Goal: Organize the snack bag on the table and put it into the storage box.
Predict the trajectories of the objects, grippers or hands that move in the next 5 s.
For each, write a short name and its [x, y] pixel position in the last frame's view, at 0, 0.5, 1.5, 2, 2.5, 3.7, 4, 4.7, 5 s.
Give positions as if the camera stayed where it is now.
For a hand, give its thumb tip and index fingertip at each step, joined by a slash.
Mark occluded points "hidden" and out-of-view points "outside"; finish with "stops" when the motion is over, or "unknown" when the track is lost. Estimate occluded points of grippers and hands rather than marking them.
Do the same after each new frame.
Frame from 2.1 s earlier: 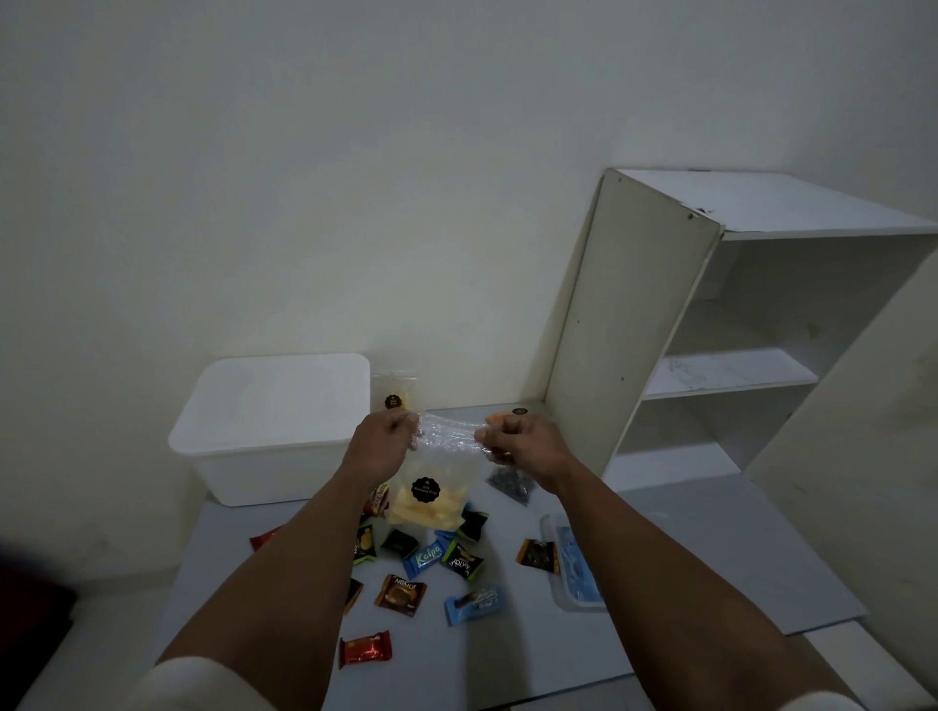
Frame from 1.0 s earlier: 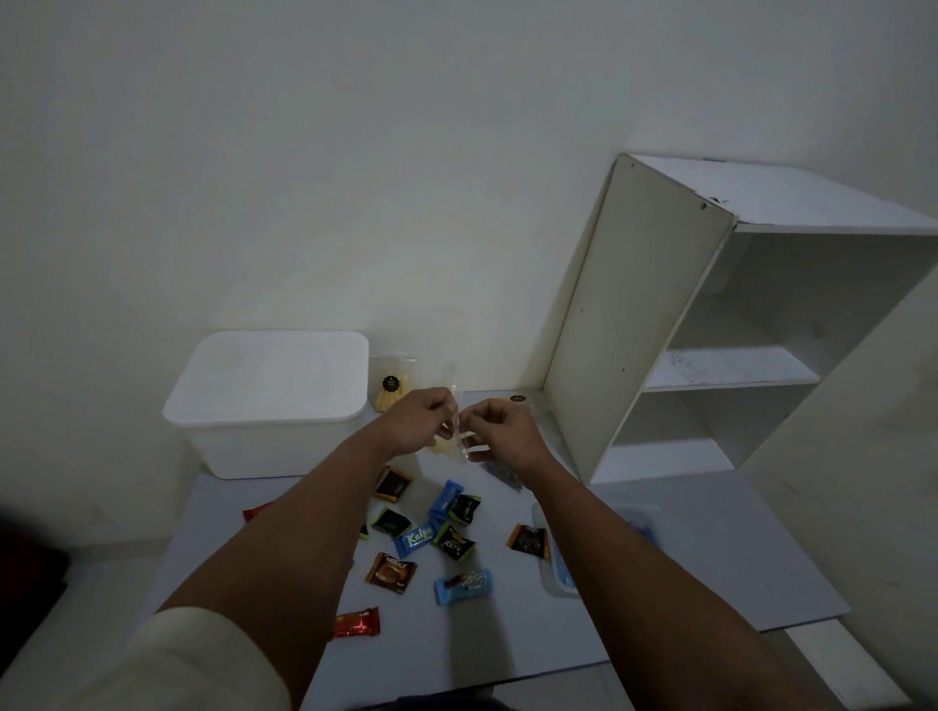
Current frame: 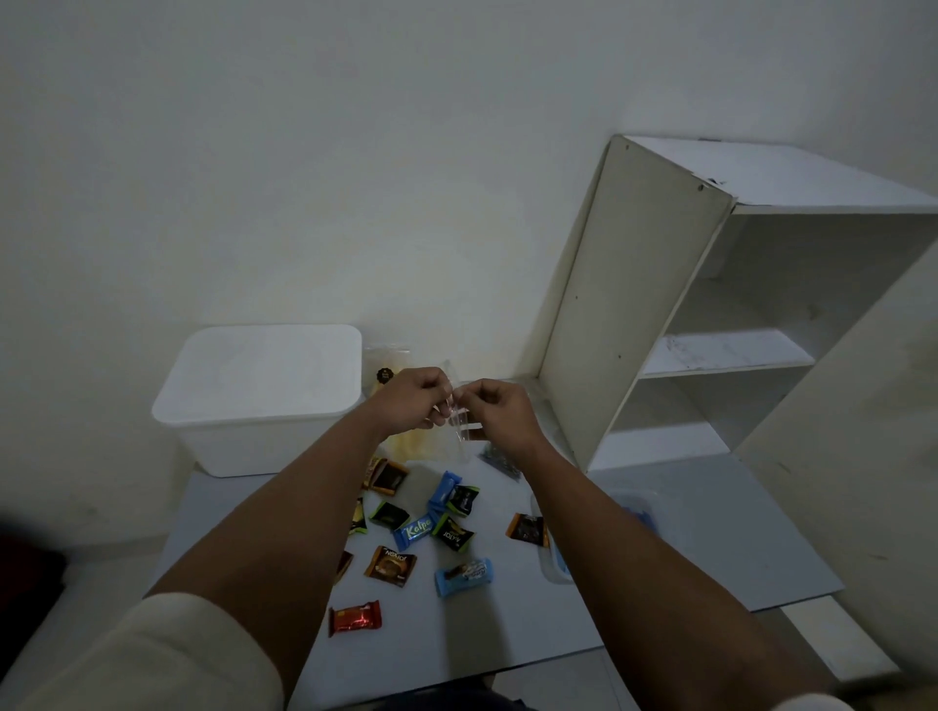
clear bag of yellow snack sticks: [425, 437] [446, 439] [453, 375] [434, 380] stops
clear bag of orange snacks: [507, 388] [507, 388] [507, 388] [507, 388] hidden [480, 383] [479, 405] [461, 464] [457, 451]
left hand: [446, 388]/[449, 404] [448, 388]/[450, 396] [438, 355]/[435, 358] [429, 375]/[414, 387] [431, 391]/[431, 391] [486, 396]/[481, 396] [475, 386]/[478, 393] [448, 449]/[437, 464] [452, 446]/[438, 452]
right hand: [461, 393]/[455, 402] [461, 395]/[457, 396] [467, 361]/[468, 362] [450, 372]/[445, 368] [487, 367]/[483, 360] [504, 383]/[508, 383] [487, 386]/[485, 391] [483, 448]/[469, 447] [468, 448]/[476, 435]

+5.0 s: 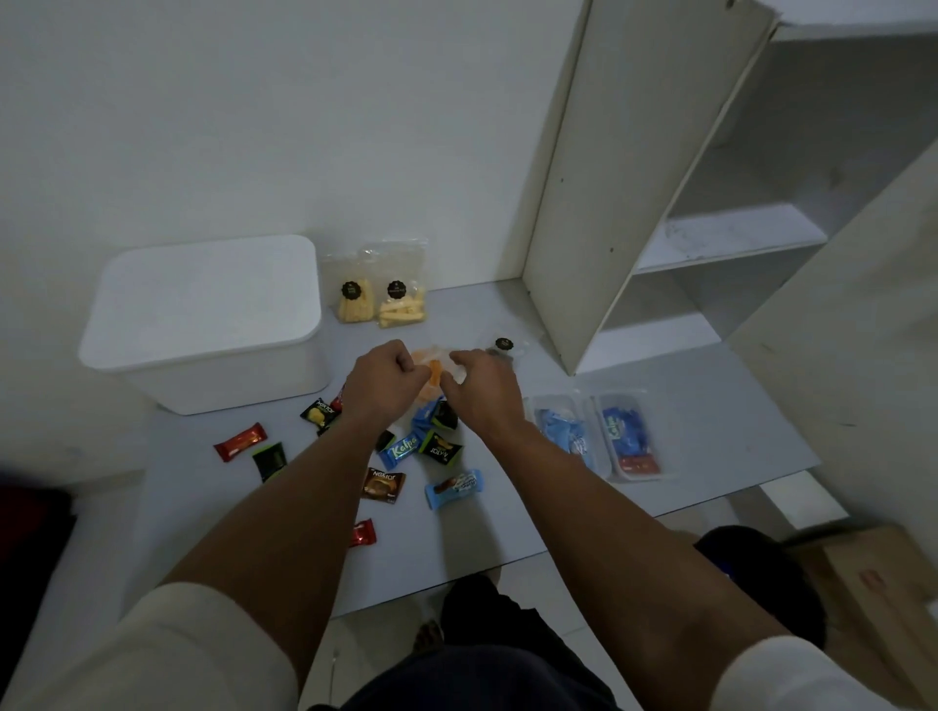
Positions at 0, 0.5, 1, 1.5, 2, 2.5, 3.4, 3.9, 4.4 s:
clear bag of orange snacks: [432, 372] [433, 396] [437, 398] [440, 395] [437, 395] [434, 394] [428, 389] [423, 405] [430, 397]
left hand: [426, 369]/[411, 377] [431, 345]/[434, 344] [432, 332]/[429, 353] [429, 326]/[433, 346] [438, 326]/[443, 348] [436, 326]/[441, 347] [410, 323]/[422, 339] [418, 338]/[427, 360] [407, 335]/[415, 361]
right hand: [445, 369]/[453, 353] [467, 361]/[452, 363] [457, 343]/[456, 342] [449, 337]/[454, 342] [451, 339]/[457, 342] [457, 333]/[462, 341] [459, 331]/[462, 338] [437, 348]/[442, 356] [444, 349]/[455, 358]

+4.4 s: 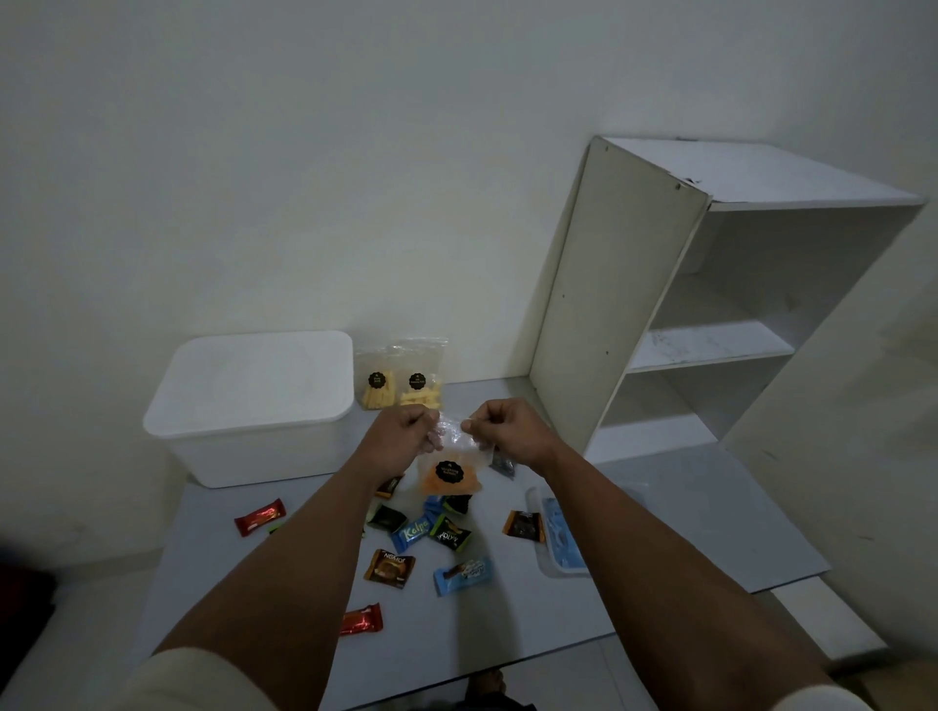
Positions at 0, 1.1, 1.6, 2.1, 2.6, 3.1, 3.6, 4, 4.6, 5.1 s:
clear bag of orange snacks: [450, 471] [498, 422] [478, 381] [457, 374] stops
clear bag of dark snacks: [503, 465] [503, 465] [503, 465] [503, 465] [503, 465] [499, 453] [471, 458] [455, 464] [442, 488] [437, 474]
left hand: [433, 414]/[438, 437] [484, 376]/[486, 394] [479, 383]/[461, 379] [462, 384]/[458, 366] [493, 415]/[478, 427] [491, 437]/[478, 437] [464, 428]/[463, 440] [443, 464]/[433, 478] [429, 418]/[441, 424] [432, 414]/[437, 426]
right hand: [465, 427]/[473, 436] [521, 393]/[520, 393] [496, 362]/[496, 365] [478, 363]/[474, 361] [520, 416]/[524, 406] [520, 420]/[528, 411] [483, 437]/[475, 436] [473, 464]/[469, 440] [466, 439]/[449, 430] [458, 427]/[466, 430]

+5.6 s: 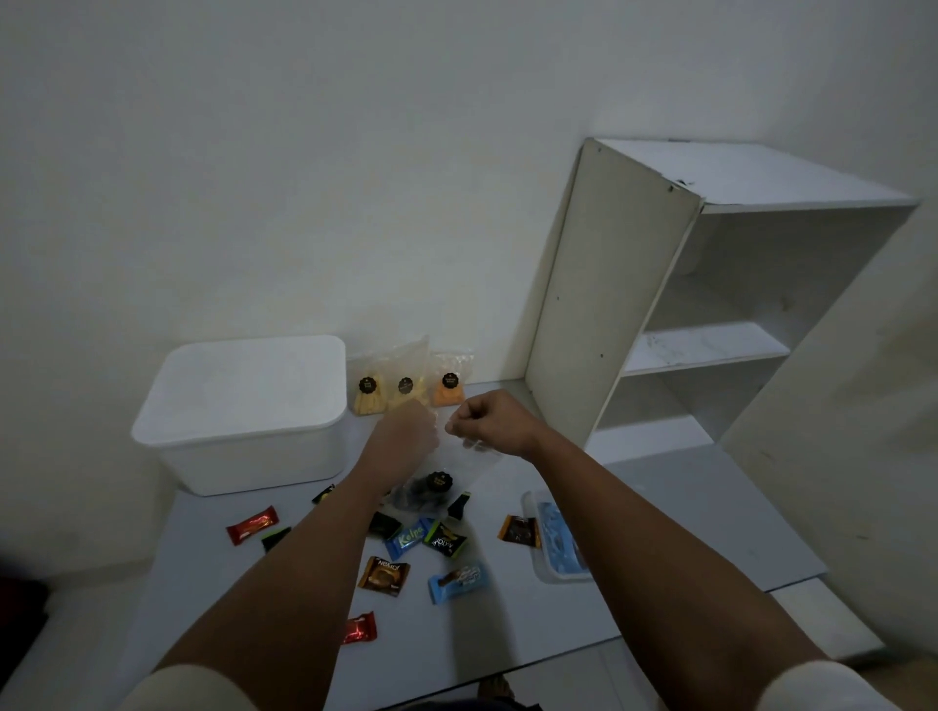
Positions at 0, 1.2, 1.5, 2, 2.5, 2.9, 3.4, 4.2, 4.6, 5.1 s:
clear bag of dark snacks: [432, 484] [440, 491] [445, 485] [449, 485] [448, 492] [452, 488] [458, 485] [501, 406] [495, 376] [490, 369]
left hand: [430, 416]/[432, 432] [435, 427]/[439, 436] [440, 425]/[445, 438] [441, 421]/[450, 438] [437, 426]/[447, 439] [438, 424]/[448, 436] [450, 423]/[457, 434] [481, 375]/[489, 380] [501, 382]/[481, 379] [497, 377]/[476, 375]
right hand: [449, 427]/[456, 434] [459, 427]/[464, 436] [463, 430]/[468, 438] [475, 430]/[477, 435] [481, 436]/[485, 441] [490, 436]/[496, 442] [482, 434]/[485, 438] [514, 396]/[513, 394] [508, 369]/[503, 367] [502, 372]/[503, 364]

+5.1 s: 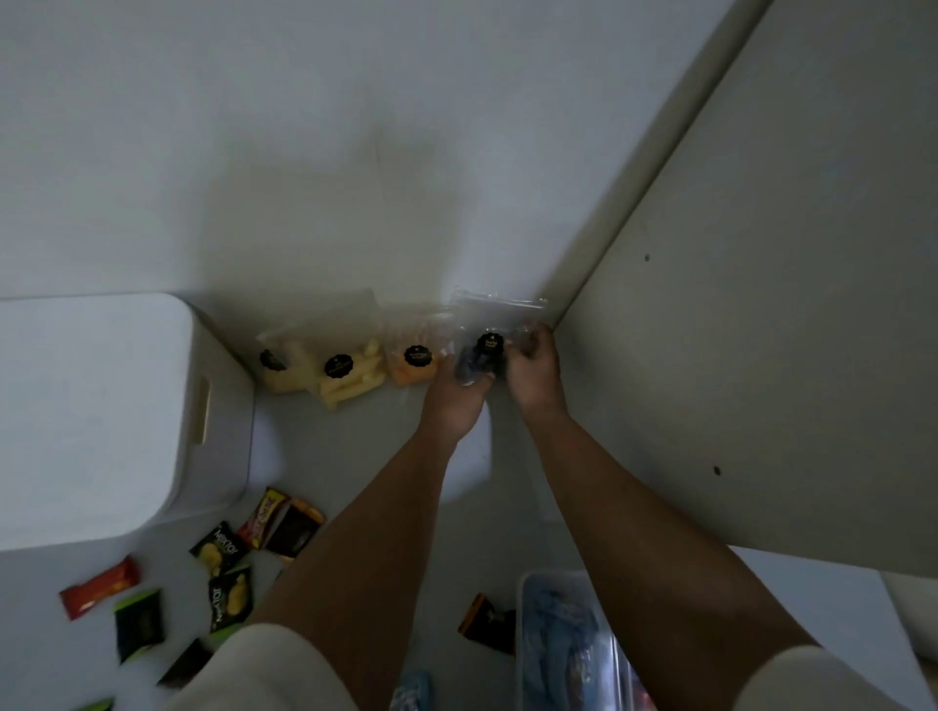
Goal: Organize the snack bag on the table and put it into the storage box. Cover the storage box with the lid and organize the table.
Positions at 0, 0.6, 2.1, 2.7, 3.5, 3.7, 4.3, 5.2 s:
white storage box lid: [66, 418] [66, 418] [157, 393] [415, 488] [398, 456] [399, 455] [392, 460] [392, 460]
left hand: [494, 374]/[463, 350] [235, 392]/[245, 371] outside [301, 486]/[296, 501] [303, 450]/[296, 447] [303, 450]/[293, 435] [297, 403]/[245, 382] [279, 347]/[263, 340]
right hand: [510, 350]/[514, 332] [418, 398]/[410, 385] [319, 460]/[346, 428] [532, 518]/[537, 502] [491, 462]/[518, 431] [489, 458]/[519, 428] [382, 397]/[395, 377] [358, 343]/[379, 351]

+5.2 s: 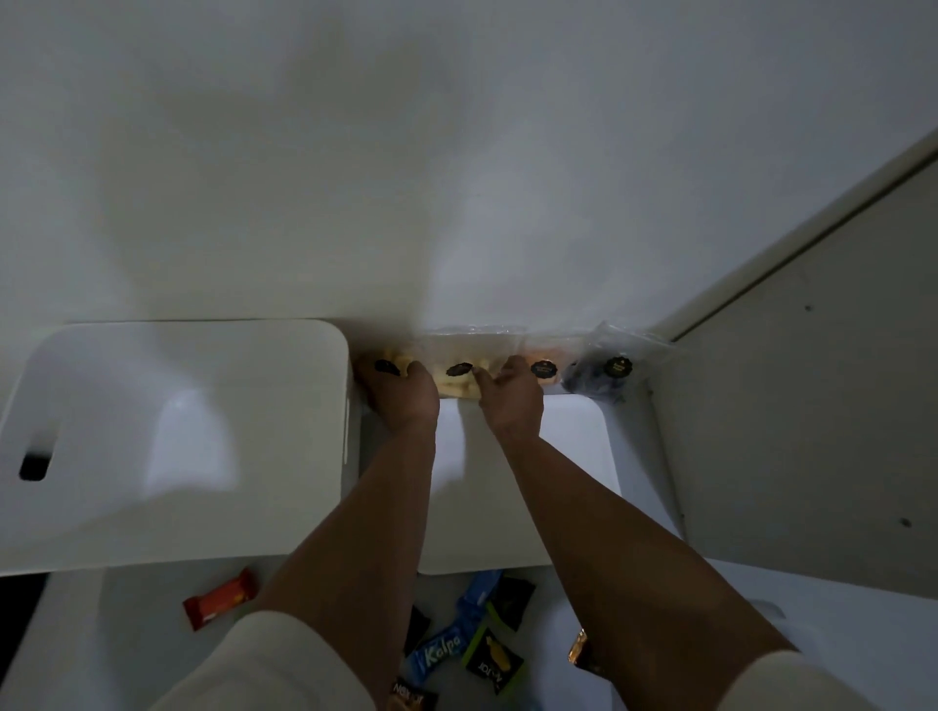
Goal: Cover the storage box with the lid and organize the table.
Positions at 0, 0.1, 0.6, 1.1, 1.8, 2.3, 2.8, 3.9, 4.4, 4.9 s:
clear bag of yellow snack sticks: [460, 371] [464, 373] [476, 376] [476, 336] [209, 360] [229, 400] [222, 413] stops
small clear bag of yellow snacks: [387, 364] [390, 363] [420, 361] [394, 325] [144, 359] [180, 396] [168, 396] stops
clear bag of orange snacks: [545, 369] [545, 369] [545, 369] [545, 369] [545, 369] [545, 369] [545, 369] [545, 369] [551, 372] [443, 336]
clear bag of dark snacks: [605, 372] [605, 372] [605, 372] [605, 372] [605, 372] [605, 372] [605, 372] [605, 372] [612, 380] [532, 337]
left hand: [404, 368]/[385, 359] [405, 364]/[376, 365] [404, 361]/[400, 361] [352, 336]/[364, 327] [42, 366]/[66, 358] [113, 395]/[122, 393] [115, 410]/[77, 401] [537, 373]/[507, 345] [531, 354]/[532, 371] [394, 295]/[428, 308]
right hand: [477, 367]/[494, 375] [488, 369]/[497, 382] [513, 375]/[510, 382] [524, 341]/[537, 357] [255, 354]/[246, 352] [265, 393]/[268, 390] [228, 411]/[268, 391] [619, 381]/[641, 387] [634, 383]/[637, 387] [576, 306]/[574, 305]

